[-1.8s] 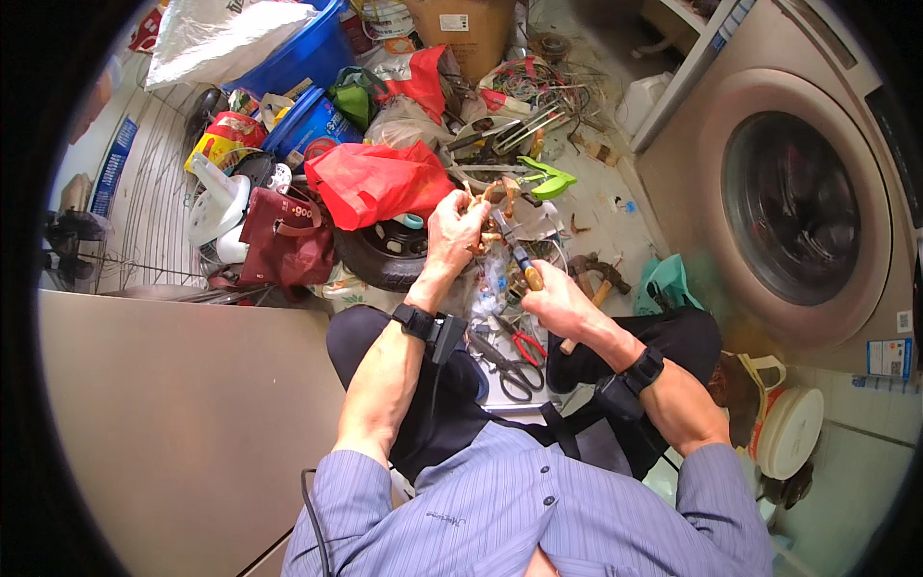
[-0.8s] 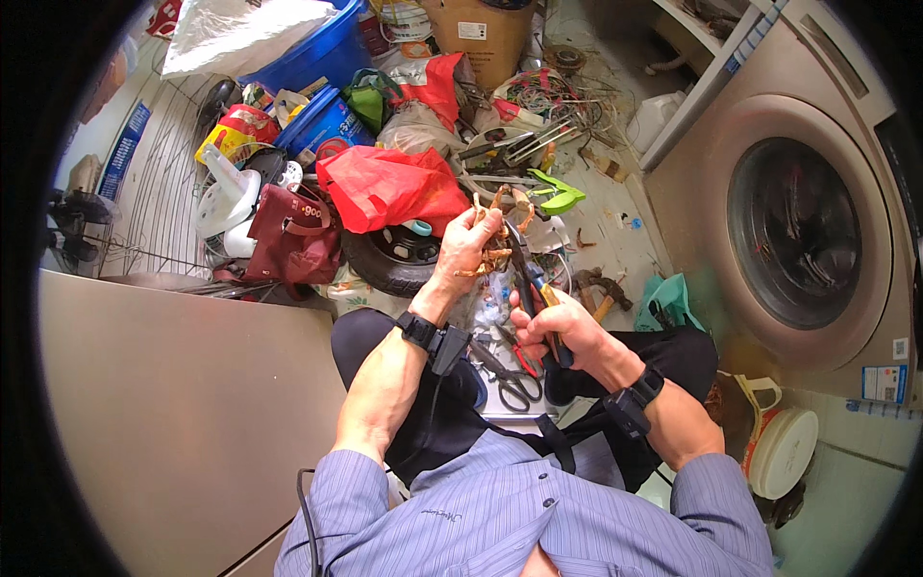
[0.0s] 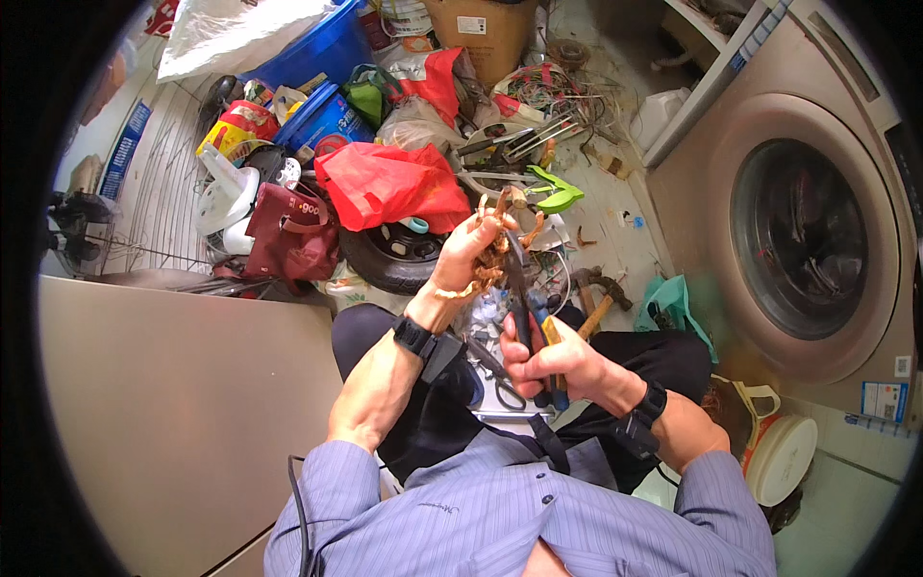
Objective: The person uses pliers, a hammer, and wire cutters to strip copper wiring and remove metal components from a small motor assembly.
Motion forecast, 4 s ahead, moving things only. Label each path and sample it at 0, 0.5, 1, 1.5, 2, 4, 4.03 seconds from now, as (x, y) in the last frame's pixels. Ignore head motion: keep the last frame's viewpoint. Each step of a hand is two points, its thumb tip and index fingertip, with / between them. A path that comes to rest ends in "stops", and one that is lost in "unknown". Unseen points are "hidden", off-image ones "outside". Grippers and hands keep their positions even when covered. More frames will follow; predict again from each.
small motor stator with copper windings: (493, 245) (480, 254) (477, 249) (479, 237) (474, 237) (499, 248) (499, 249)
pliers with blue and yellow handles: (531, 317) (513, 329) (520, 318) (527, 285) (530, 261) (541, 292) (541, 292)
left hand: (489, 216)/(511, 227) (462, 221)/(503, 239) (457, 211)/(496, 228) (475, 207)/(484, 208) (464, 199)/(475, 207) (496, 215)/(514, 224) (496, 217)/(512, 226)
right hand: (522, 375)/(515, 337) (509, 400)/(509, 370) (540, 395)/(513, 356) (520, 302)/(500, 301) (520, 296)/(541, 253) (534, 322)/(530, 318) (536, 325)/(532, 323)

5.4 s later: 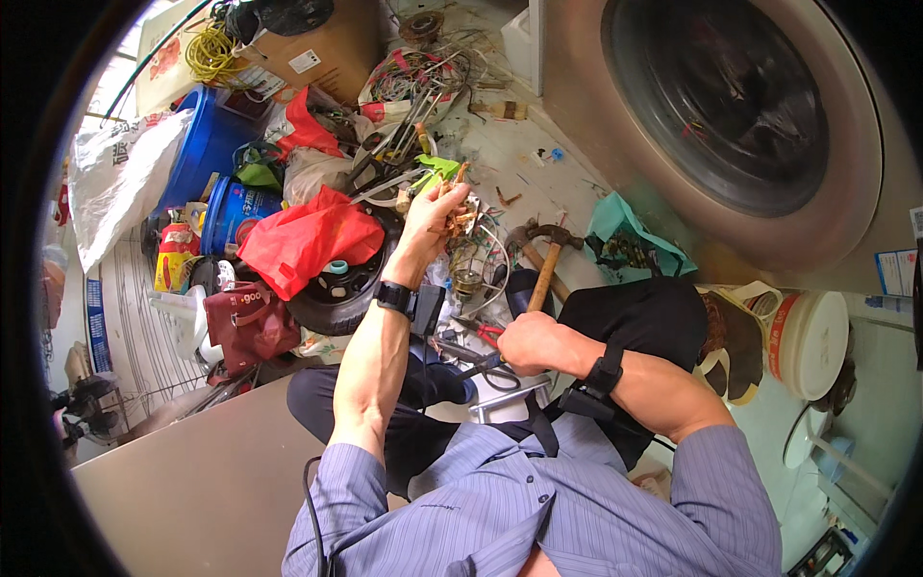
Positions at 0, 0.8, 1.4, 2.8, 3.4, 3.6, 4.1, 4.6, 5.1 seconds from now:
small motor stator with copper windings: (459, 216) (377, 281) (366, 317) (368, 306) (372, 306) (371, 308) (359, 306) (358, 304) (368, 306)
pliers with blue and yellow handles: (487, 361) (463, 263) (431, 295) (426, 284) (428, 297) (436, 303) (421, 313) (437, 270) (424, 279)
left hand: (458, 185)/(466, 186) (363, 283)/(385, 246) (358, 315)/(369, 289) (354, 280)/(363, 281) (361, 279)/(370, 282) (361, 281)/(370, 284) (336, 278)/(348, 276) (335, 276)/(345, 273) (358, 276)/(368, 277)
right hand: (528, 361)/(523, 357) (484, 300)/(489, 292) (450, 322)/(442, 296) (451, 297)/(429, 266) (452, 315)/(440, 292) (452, 321)/(453, 303) (422, 329)/(397, 296) (478, 285)/(452, 252) (465, 281)/(443, 248)

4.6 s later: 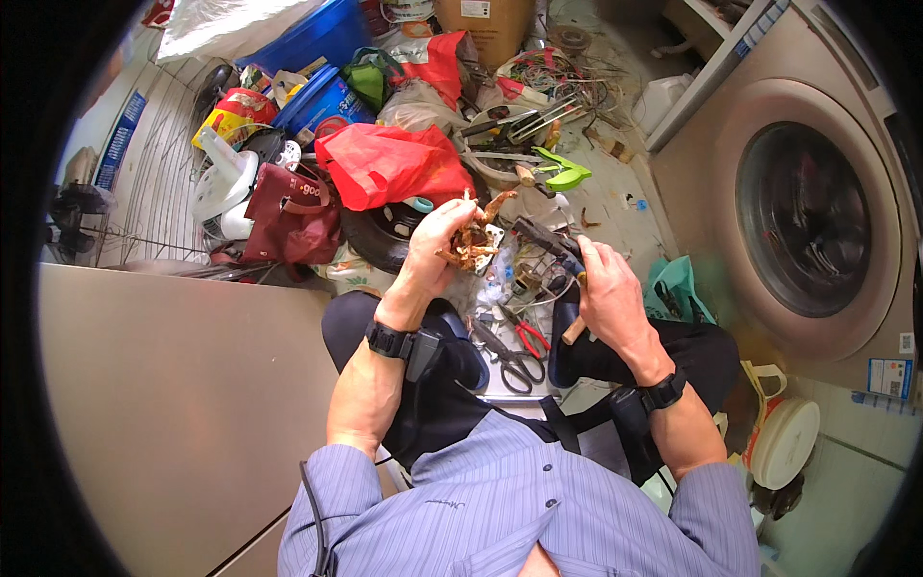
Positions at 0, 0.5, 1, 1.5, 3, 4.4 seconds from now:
small motor stator with copper windings: (475, 244) (481, 251) (484, 252) (490, 247) (486, 225) (499, 238)
pliers with blue and yellow handles: (560, 250) (546, 252) (538, 262) (539, 263) (525, 269) (565, 284)
left hand: (467, 206)/(476, 209) (490, 218)/(494, 224) (495, 219)/(494, 225) (479, 205)/(491, 216) (472, 191)/(487, 194) (509, 204)/(515, 193)
right hand: (589, 279)/(583, 240) (582, 270)/(580, 233) (570, 281)/(563, 253) (564, 288)/(565, 267) (516, 310)/(515, 295) (583, 309)/(575, 303)

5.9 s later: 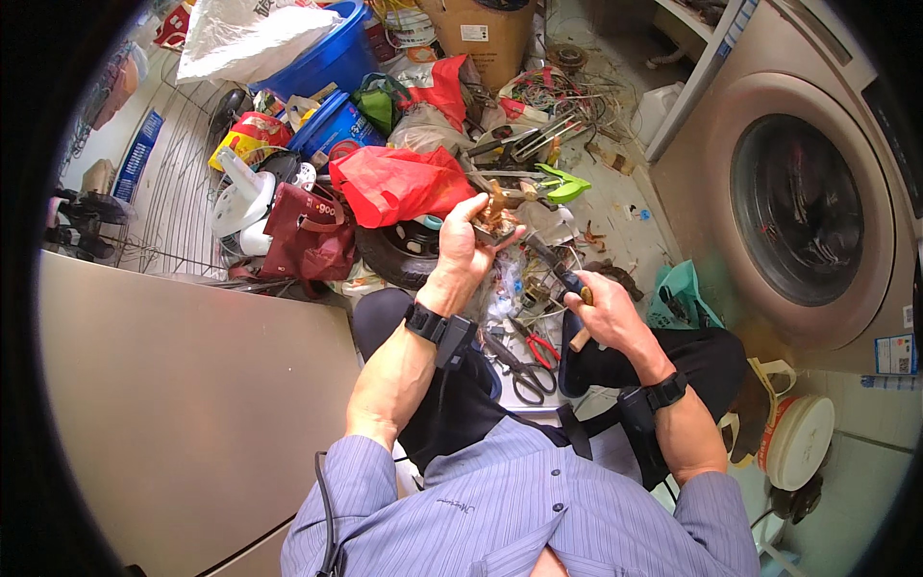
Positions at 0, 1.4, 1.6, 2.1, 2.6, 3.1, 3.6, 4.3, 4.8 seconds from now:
small motor stator with copper windings: (496, 221) (487, 223) (488, 222) (498, 216) (499, 217) (495, 215) (488, 223) (480, 231) (479, 233)
pliers with blue and yellow handles: (560, 270) (537, 264) (537, 265) (526, 274) (516, 288) (524, 271) (551, 252) (529, 267) (530, 266)
left hand: (477, 196)/(496, 197) (492, 204)/(479, 206) (491, 199)/(482, 200) (475, 197)/(483, 200) (481, 192)/(486, 194) (475, 188)/(482, 196) (462, 188)/(490, 190) (468, 210)/(469, 208) (464, 209)/(467, 208)
right hand: (569, 300)/(571, 286) (559, 295)/(559, 262) (567, 290)/(560, 264) (538, 301)/(541, 283) (511, 321)/(513, 316) (528, 303)/(530, 289) (577, 266)/(570, 238) (542, 291)/(551, 275) (555, 283)/(553, 269)

